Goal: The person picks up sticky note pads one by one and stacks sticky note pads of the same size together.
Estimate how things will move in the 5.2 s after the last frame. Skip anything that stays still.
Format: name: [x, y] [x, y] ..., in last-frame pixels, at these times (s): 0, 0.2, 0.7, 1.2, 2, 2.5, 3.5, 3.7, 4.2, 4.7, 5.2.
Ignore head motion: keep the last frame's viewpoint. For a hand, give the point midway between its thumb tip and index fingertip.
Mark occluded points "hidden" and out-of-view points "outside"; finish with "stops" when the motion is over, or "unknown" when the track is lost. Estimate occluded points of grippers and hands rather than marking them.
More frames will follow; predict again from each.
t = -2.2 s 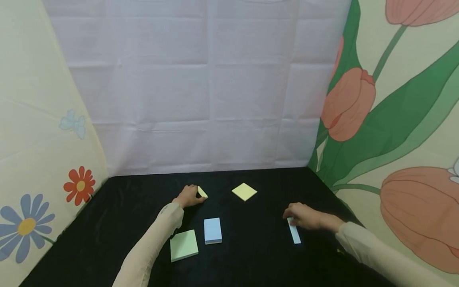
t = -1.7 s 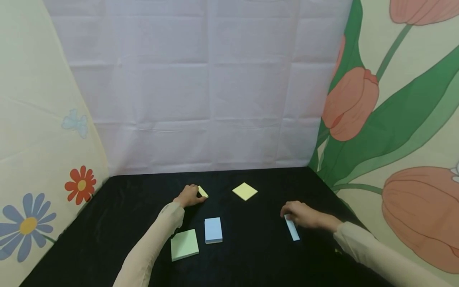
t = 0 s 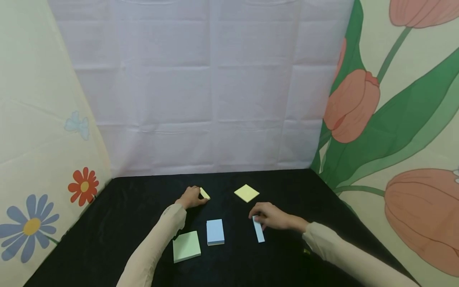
narrow blue sticky note pad: [258, 230] [253, 230] [243, 229] [238, 229] stops
right hand: [262, 219] [257, 220] [248, 220] [242, 219] [240, 220] [238, 222] [241, 229] [242, 230] stops

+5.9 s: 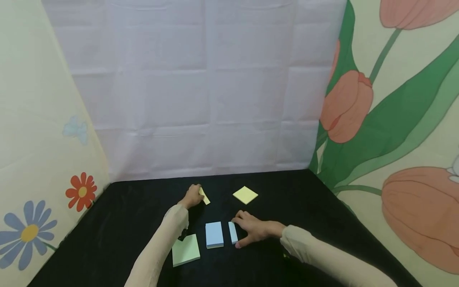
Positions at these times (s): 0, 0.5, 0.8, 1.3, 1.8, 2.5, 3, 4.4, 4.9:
narrow yellow sticky note pad: [204, 196] [206, 195] [207, 194] [208, 195] [210, 197] [218, 203] [224, 207] [232, 219] [233, 222]
left hand: [211, 191] [212, 188] [214, 187] [215, 188] [218, 190] [227, 196] [232, 200] [240, 213] [241, 216]

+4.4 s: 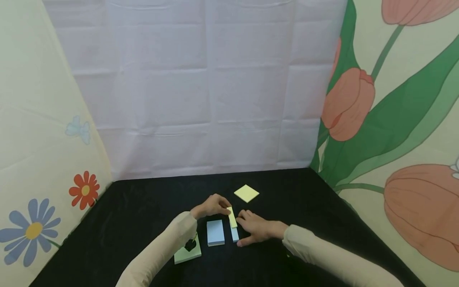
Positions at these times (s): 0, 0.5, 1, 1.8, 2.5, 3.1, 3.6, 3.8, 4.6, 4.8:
narrow yellow sticky note pad: [232, 218] [233, 220] [233, 225] [234, 229] stops
left hand: [241, 211] [241, 214] [242, 219] [243, 223] [243, 223] [243, 218] [240, 217] [239, 216] [232, 215] [230, 214]

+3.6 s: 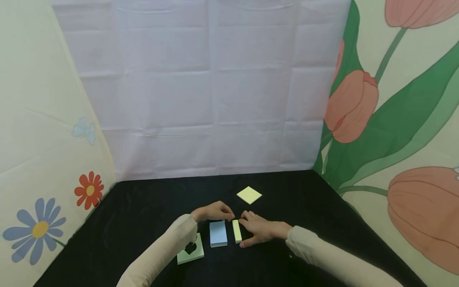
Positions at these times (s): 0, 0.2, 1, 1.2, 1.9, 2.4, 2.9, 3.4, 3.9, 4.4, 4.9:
left hand: [243, 218] [242, 217] [235, 216] [233, 215] [224, 215] [218, 219] [216, 225] [211, 231] [209, 237] [207, 239] [206, 241]
right hand: [247, 234] [247, 234] [249, 231] [248, 229] [246, 222] [247, 215] [250, 210] [252, 203] [256, 200] [259, 197] [260, 199]

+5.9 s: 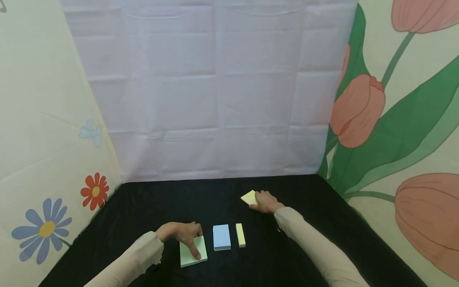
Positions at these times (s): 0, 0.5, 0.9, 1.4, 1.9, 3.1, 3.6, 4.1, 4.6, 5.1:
square yellow sticky note pad: [250, 198] [250, 198] [250, 198] [250, 199] [251, 198] [254, 203] [255, 206] [256, 209] [257, 211] [258, 214]
right hand: [263, 202] [263, 202] [264, 202] [264, 203] [265, 203] [268, 206] [269, 209] [270, 212] [271, 214] [271, 216]

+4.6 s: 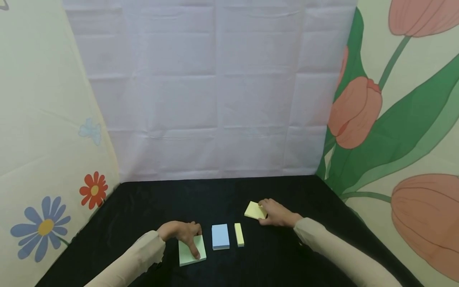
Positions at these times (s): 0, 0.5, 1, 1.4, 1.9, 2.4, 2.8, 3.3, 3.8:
square yellow sticky note pad: [255, 210] [256, 214] [257, 215] [257, 218] [258, 222] [259, 226] [259, 229] stops
right hand: [269, 213] [270, 216] [270, 218] [271, 220] [270, 225] [272, 229] [271, 232] stops

